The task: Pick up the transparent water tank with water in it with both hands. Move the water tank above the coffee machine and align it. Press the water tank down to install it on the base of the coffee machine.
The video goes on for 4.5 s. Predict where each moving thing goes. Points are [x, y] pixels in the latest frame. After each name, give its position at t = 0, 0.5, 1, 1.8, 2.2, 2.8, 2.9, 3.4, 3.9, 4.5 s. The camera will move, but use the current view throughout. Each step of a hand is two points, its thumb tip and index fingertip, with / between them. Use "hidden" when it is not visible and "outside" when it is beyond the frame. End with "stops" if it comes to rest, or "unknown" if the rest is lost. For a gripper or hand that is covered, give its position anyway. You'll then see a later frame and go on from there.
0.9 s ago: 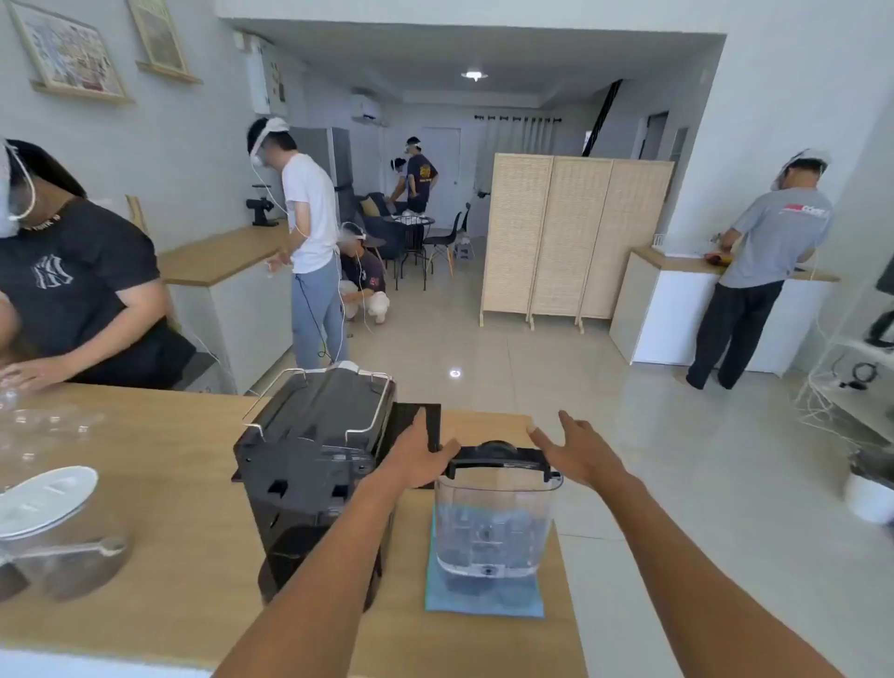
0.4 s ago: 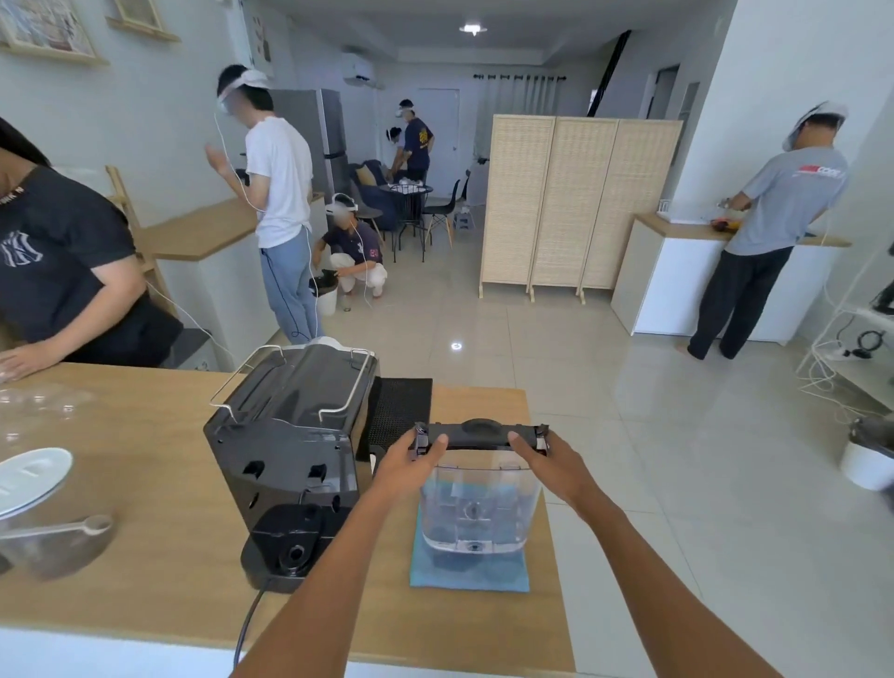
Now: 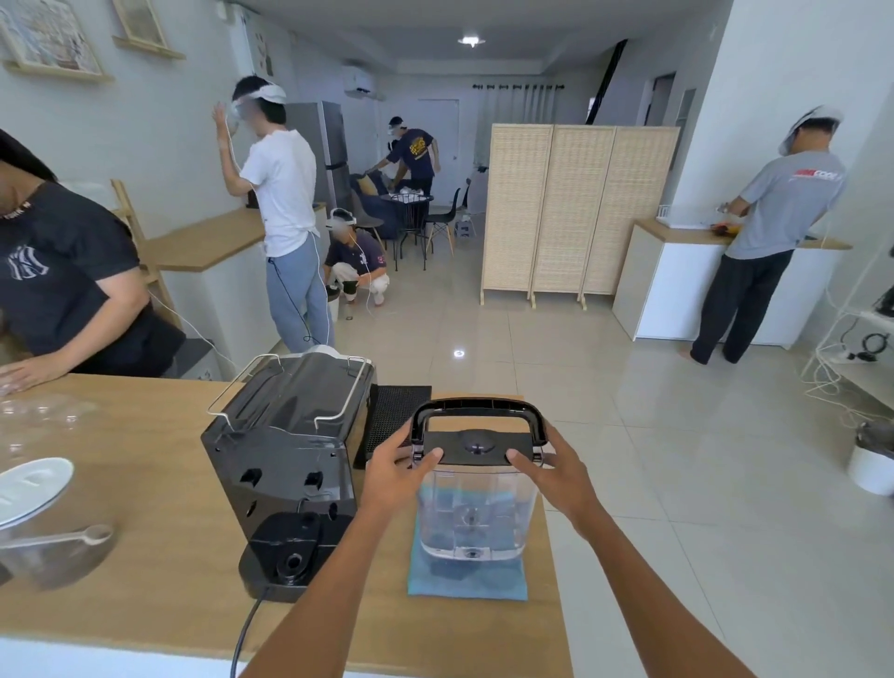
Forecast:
transparent water tank with black lid: [476, 496] [478, 496] [476, 496] [476, 496] [472, 490] [360, 498] [329, 499] [235, 503] [233, 497] [240, 500]
left hand: [444, 456]/[411, 424] [442, 457]/[426, 422] [441, 408]/[424, 394] [468, 489]/[425, 414] [458, 483]/[418, 414] [334, 514]/[293, 426] [304, 512]/[266, 424] [216, 502]/[185, 427] [220, 493]/[195, 426] [217, 492]/[196, 432]
right hand: [509, 450]/[530, 416] [518, 404]/[527, 387] [511, 400]/[533, 385] [493, 488]/[521, 416] [496, 489]/[529, 407] [383, 508]/[440, 398] [349, 509]/[414, 403] [250, 507]/[328, 415] [242, 494]/[317, 414] [263, 497]/[340, 424]

